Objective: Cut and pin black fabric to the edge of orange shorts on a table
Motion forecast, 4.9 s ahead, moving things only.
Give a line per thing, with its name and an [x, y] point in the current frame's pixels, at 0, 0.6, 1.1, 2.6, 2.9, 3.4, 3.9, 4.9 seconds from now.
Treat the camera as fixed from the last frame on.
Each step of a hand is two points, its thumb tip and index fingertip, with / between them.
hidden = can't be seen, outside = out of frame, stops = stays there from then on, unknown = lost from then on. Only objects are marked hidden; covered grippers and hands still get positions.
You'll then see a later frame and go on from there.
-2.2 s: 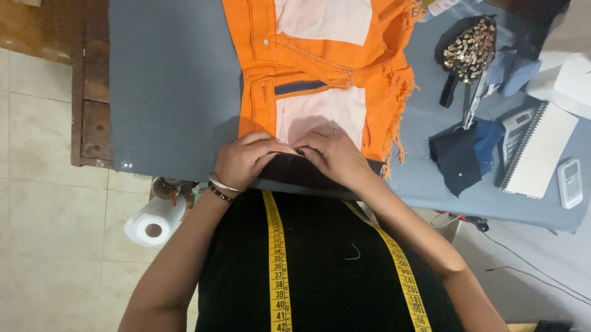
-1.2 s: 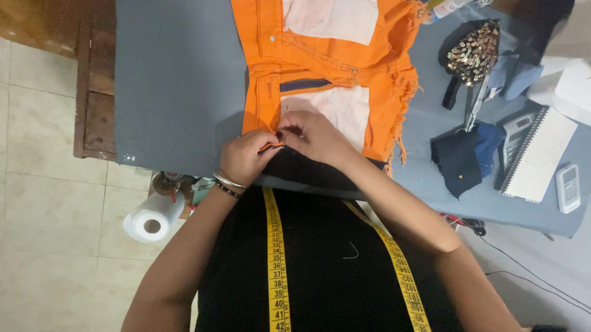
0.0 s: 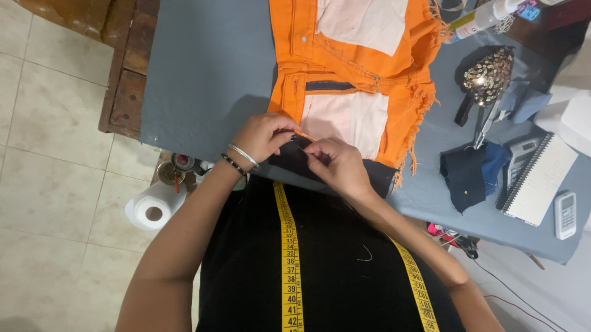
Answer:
orange denim shorts: [349, 74] [350, 75] [349, 73] [349, 74] [354, 72] [361, 73] [365, 75] [371, 75]
black fabric strip: [316, 169] [313, 168] [312, 167] [316, 166] [318, 164] [344, 174] stops
left hand: [292, 135]/[297, 130] [295, 135]/[299, 130] [294, 137]/[297, 132] [289, 135]/[300, 135] [285, 136]/[297, 139] [329, 152]/[335, 147] [331, 145]/[333, 144] [345, 153]/[342, 151]
right hand: [306, 159]/[307, 153] [309, 148]/[310, 145] [309, 148]/[310, 144] [306, 144]/[313, 138] [332, 161]/[340, 137] [364, 162]/[364, 154] [351, 157]/[353, 149] [349, 161]/[349, 155]

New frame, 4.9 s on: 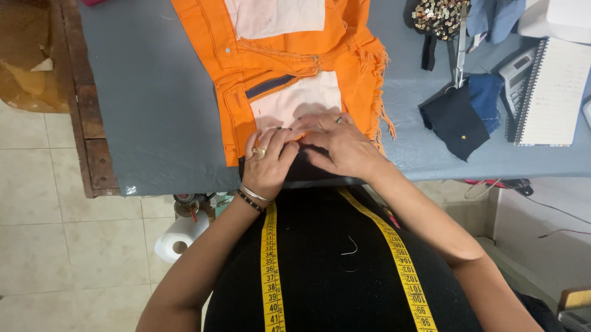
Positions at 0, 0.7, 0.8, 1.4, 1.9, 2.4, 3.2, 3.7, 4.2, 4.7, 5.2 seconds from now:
black fabric strip: [305, 167] [298, 162] [297, 162] [298, 165] [302, 165] [308, 162] [316, 162] [314, 164] [309, 164] stops
left hand: [297, 145]/[294, 144] [277, 147]/[277, 144] [277, 145]/[276, 143] [294, 146]/[294, 140] [291, 149]/[285, 142] [297, 143]/[299, 136] [305, 146]/[308, 137] stops
right hand: [302, 152]/[302, 146] [306, 147]/[309, 146] [306, 147]/[309, 145] [303, 148]/[304, 142] [296, 147]/[293, 143] [339, 113]/[336, 103] [343, 138]/[337, 131] [338, 144]/[335, 141] [320, 153]/[320, 135] [322, 142]/[318, 133] [363, 125]/[353, 121]

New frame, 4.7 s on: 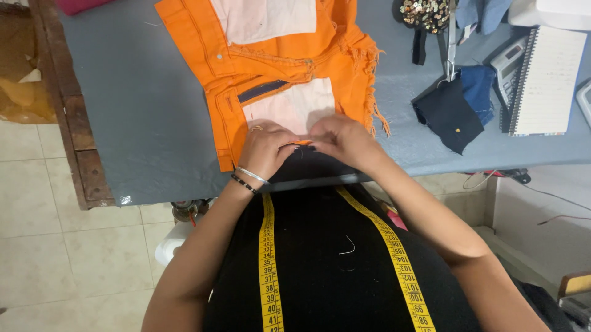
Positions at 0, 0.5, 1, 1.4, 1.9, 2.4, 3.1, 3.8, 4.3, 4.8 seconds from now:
right hand: [314, 143]/[310, 135] [355, 124]/[344, 121] [320, 150]/[316, 149] [327, 149]/[324, 150] [307, 156]/[309, 153] [309, 152]/[311, 150] [311, 146]/[309, 145] [305, 145]/[309, 142] [307, 144]/[314, 145] [333, 142]/[335, 126]

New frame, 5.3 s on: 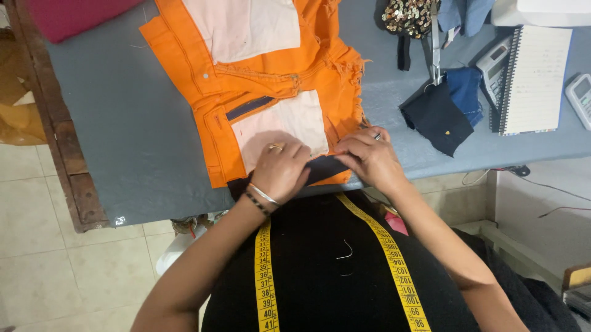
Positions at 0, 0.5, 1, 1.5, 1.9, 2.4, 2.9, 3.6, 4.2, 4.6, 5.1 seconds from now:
black fabric strip: [312, 172] [308, 174] [308, 175] [315, 170] [317, 168] [326, 164] [328, 167] stops
left hand: [304, 171]/[305, 159] [303, 157]/[303, 150] [302, 158]/[300, 151] [316, 154]/[323, 147] [317, 150]/[325, 143] [332, 148]/[333, 141] [332, 144]/[342, 140] [341, 141]/[345, 133] stops
right hand: [336, 156]/[338, 151] [313, 155]/[317, 154] [311, 158]/[312, 154] [384, 129]/[382, 124] [351, 148]/[348, 145] [356, 158]/[363, 143] [354, 146]/[360, 133] [358, 142]/[362, 138] [361, 146]/[363, 137] [354, 152]/[353, 149] [357, 141]/[357, 129]

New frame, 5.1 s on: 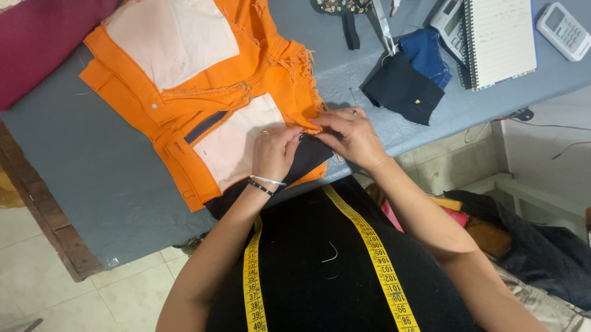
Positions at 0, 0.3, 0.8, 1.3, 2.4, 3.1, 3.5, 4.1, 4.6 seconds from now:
orange denim shorts: [219, 90] [219, 90] [219, 91] [218, 92] [231, 84] [221, 96] [218, 104] stops
black fabric strip: [298, 163] [298, 162] [299, 162] [299, 162] [300, 161] [264, 185] [260, 187] [260, 187] [279, 172]
left hand: [300, 135]/[303, 129] [301, 134]/[303, 130] [302, 134]/[303, 129] [306, 137]/[305, 129] [293, 130]/[294, 128] [309, 134]/[310, 128] [308, 135]/[310, 126] [307, 139]/[300, 113] [280, 160]/[278, 153]
right hand: [316, 136]/[312, 124] [310, 127]/[303, 118] [317, 132]/[313, 119] [313, 132]/[314, 128] [329, 128]/[324, 120] [326, 125]/[320, 116] [317, 133]/[315, 130] [308, 140]/[305, 132] [313, 134]/[310, 130]

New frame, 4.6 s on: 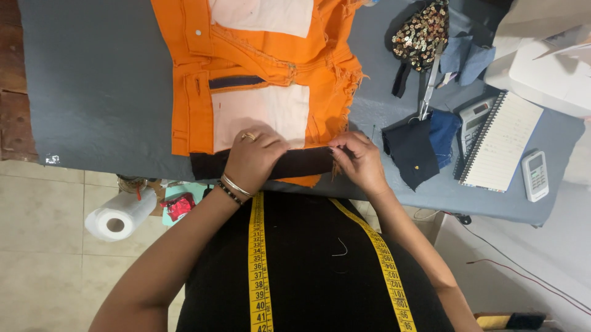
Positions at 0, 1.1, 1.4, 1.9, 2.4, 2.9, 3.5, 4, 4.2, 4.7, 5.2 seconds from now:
black fabric strip: [279, 164] [250, 167] [248, 168] [250, 164] [250, 166] [249, 165] [282, 167] [271, 165] [258, 165] [253, 147] [239, 150]
straight pin: [373, 132] hidden hidden [322, 145] [319, 145] [323, 145] hidden hidden hidden hidden hidden
left hand: [285, 153]/[287, 146] [313, 144]/[313, 142] [312, 144]/[313, 142] [311, 142]/[313, 140] [311, 143]/[313, 141] [311, 144]/[315, 139] [307, 142]/[315, 143] [247, 168]/[247, 149] [212, 155]/[211, 142] [204, 122]/[207, 120] [201, 127]/[206, 124]
right hand: [329, 148]/[330, 144] [373, 129]/[381, 126] [372, 132]/[374, 127] [325, 152]/[328, 150] [324, 151]/[325, 149] [329, 147]/[330, 145] [321, 147]/[324, 144] [317, 165]/[318, 157] [304, 159]/[304, 147] [305, 128]/[308, 125] [267, 150]/[272, 127]

